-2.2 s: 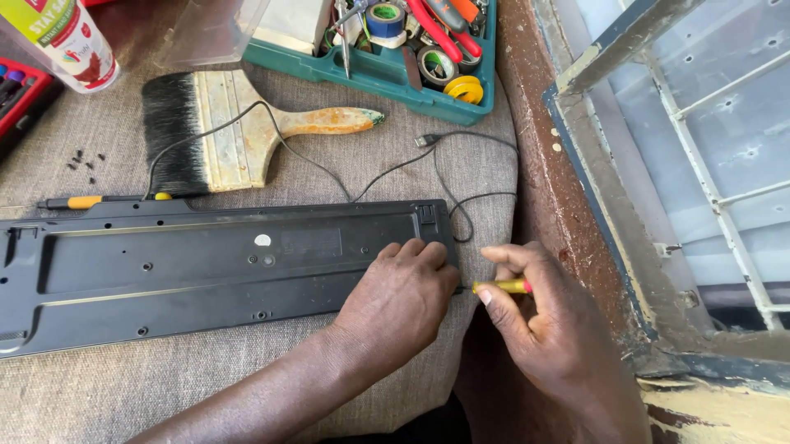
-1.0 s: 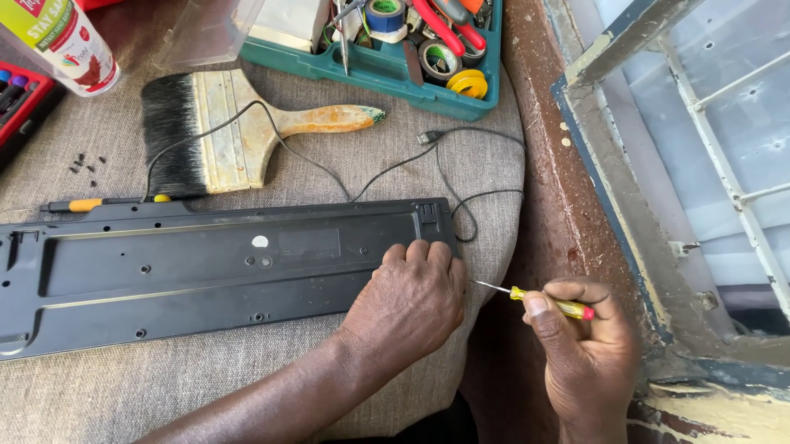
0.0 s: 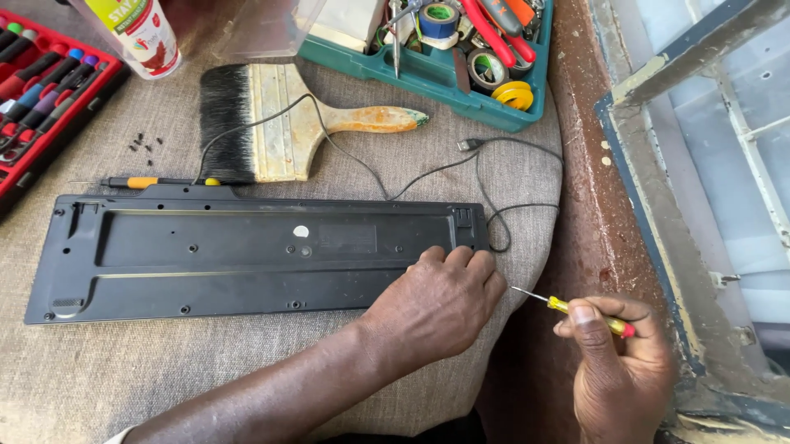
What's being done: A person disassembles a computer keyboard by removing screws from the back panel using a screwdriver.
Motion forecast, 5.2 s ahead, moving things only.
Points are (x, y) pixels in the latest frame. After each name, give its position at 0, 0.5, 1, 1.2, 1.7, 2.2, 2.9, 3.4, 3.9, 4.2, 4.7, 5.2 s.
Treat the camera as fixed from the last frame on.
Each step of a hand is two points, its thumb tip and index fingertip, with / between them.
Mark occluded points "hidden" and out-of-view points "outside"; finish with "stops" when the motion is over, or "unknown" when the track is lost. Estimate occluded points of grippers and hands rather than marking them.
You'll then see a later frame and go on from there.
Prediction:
small yellow screwdriver with red cap: (580, 313) (583, 303) (555, 289) (569, 282) (544, 215) (528, 203) (522, 191) (518, 197) (530, 197) (522, 195) (505, 201) (513, 195)
left hand: (477, 288)/(473, 295) (264, 191)/(261, 195) (121, 132)/(148, 140) (160, 142)/(172, 127) (472, 316)/(488, 263) (467, 311)/(486, 264) (469, 312)/(487, 263) (473, 312)/(487, 264) stops
right hand: (583, 306)/(590, 306) (591, 297)/(582, 297) (549, 297)/(566, 279) (572, 295)/(580, 269) (537, 213)/(546, 206) (521, 201)/(530, 194) (508, 188)/(518, 200) (511, 205)/(507, 203) (521, 177)/(562, 218) (513, 191)/(544, 203) (503, 193)/(511, 191) (507, 188)/(508, 179)

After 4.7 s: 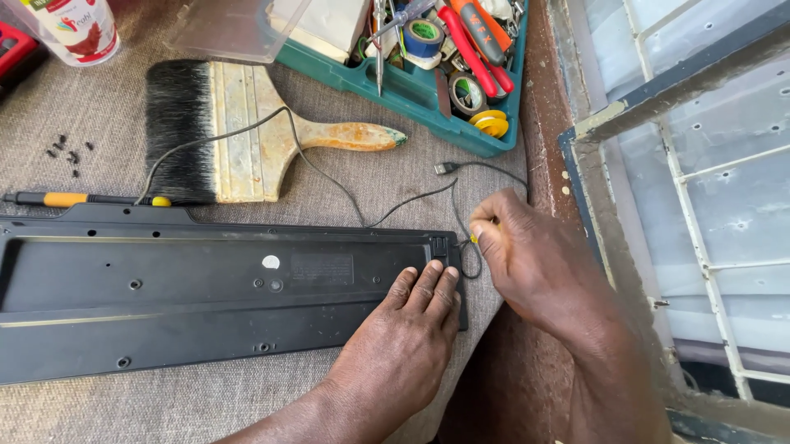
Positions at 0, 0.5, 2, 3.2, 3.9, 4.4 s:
small yellow screwdriver with red cap: (481, 234) (490, 230) (491, 230) (504, 224) (518, 224) (520, 242)
left hand: (448, 344)/(459, 295) (449, 342)/(458, 293) (449, 338)/(458, 291) (438, 340)/(459, 289) (444, 333)/(458, 292) (453, 253)/(451, 251)
right hand: (482, 228)/(487, 224) (485, 223)/(485, 212) (494, 231)/(501, 186) (499, 221)/(510, 186) (527, 229)/(526, 189) (530, 249)/(517, 222)

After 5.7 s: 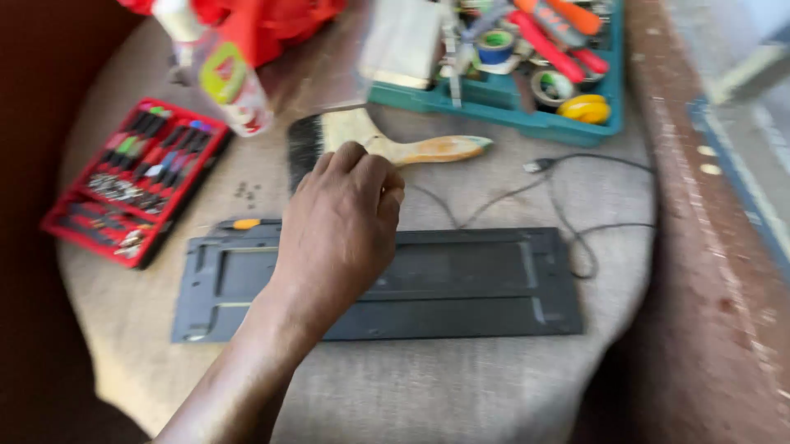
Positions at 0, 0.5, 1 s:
left hand: (390, 191)/(390, 196) (230, 155)/(240, 166) (244, 208)/(241, 204)

